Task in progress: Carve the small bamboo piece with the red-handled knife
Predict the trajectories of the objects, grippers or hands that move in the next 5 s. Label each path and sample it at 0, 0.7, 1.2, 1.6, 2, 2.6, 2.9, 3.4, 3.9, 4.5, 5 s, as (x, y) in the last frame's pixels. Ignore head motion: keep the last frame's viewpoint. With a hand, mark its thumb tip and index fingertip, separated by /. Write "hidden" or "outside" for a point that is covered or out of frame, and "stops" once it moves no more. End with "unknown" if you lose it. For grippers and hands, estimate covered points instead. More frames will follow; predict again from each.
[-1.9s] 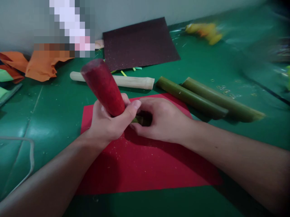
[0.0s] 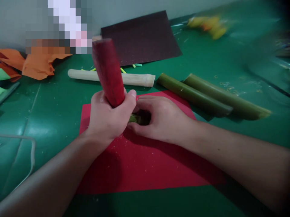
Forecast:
red-handled knife: (111, 80) (116, 84) (114, 82) (109, 83) (111, 80) (93, 85) (95, 80) (109, 76) (104, 77) (103, 75) (99, 75)
left hand: (134, 92)/(125, 112) (136, 96)/(123, 112) (136, 96)/(125, 112) (133, 93)/(126, 109) (133, 94)/(125, 111) (132, 87)/(126, 107) (131, 83)/(126, 107) (134, 91)/(125, 108) (132, 91)/(126, 105) (134, 87)/(128, 102) (131, 88)/(124, 105)

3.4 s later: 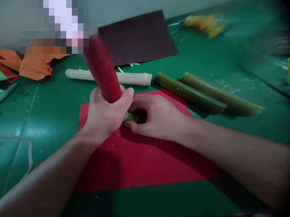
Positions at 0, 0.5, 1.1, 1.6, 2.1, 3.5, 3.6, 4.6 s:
red-handled knife: (105, 75) (101, 76) (100, 74) (96, 74) (100, 79) (103, 91) (104, 92) (97, 96)
left hand: (131, 89)/(122, 107) (128, 90)/(123, 103) (131, 85)/(125, 100) (127, 87)/(121, 103) (129, 90)/(121, 106) (128, 92)/(119, 107) (130, 93)/(118, 109) (126, 94)/(120, 109)

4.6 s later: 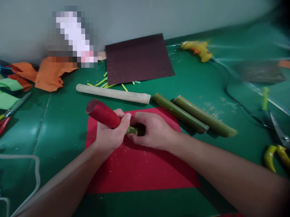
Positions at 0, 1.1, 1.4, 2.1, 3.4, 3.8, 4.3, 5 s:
red-handled knife: (106, 116) (103, 125) (104, 123) (103, 125) (109, 125) (97, 116) (114, 120) (114, 116)
left hand: (128, 115)/(123, 127) (127, 117)/(124, 128) (127, 117)/(123, 129) (127, 117)/(122, 130) (132, 123)/(123, 136) (125, 113)/(120, 128) (134, 120)/(126, 131) (133, 119)/(123, 131)

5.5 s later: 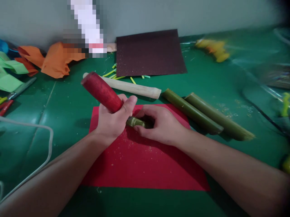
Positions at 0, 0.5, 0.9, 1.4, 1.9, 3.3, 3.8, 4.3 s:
red-handled knife: (106, 96) (120, 102) (123, 104) (112, 99) (125, 104) (122, 100) (108, 95) (115, 96)
small green bamboo piece: (137, 123) (141, 124) (143, 123) (139, 124) (144, 125) (142, 124) (137, 123) (138, 124)
left hand: (135, 96)/(129, 114) (142, 109)/(130, 122) (145, 110)/(132, 123) (144, 102)/(133, 117) (148, 111)/(133, 124) (144, 110)/(133, 121) (141, 97)/(132, 113) (141, 101)/(133, 116)

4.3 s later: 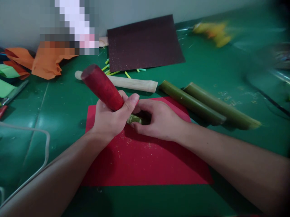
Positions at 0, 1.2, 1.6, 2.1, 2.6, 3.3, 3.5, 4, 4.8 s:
red-handled knife: (106, 92) (107, 92) (103, 92) (106, 93) (103, 90) (107, 93) (105, 94) (110, 99) (109, 96)
left hand: (135, 96)/(128, 112) (136, 97)/(128, 112) (135, 96)/(127, 111) (135, 97)/(128, 112) (135, 96)/(128, 112) (138, 99)/(125, 116) (135, 97)/(128, 112) (139, 106)/(128, 119) (136, 101)/(129, 113)

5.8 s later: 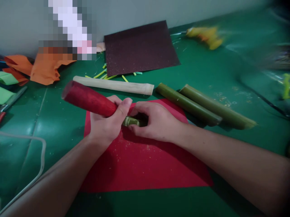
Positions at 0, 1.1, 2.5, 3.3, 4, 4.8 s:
red-handled knife: (94, 102) (95, 101) (108, 102) (95, 97) (112, 102) (109, 100)
left hand: (131, 98)/(125, 115) (131, 98)/(124, 118) (136, 107)/(126, 123) (137, 96)/(122, 120) (138, 109)/(127, 121) (136, 108)/(125, 122)

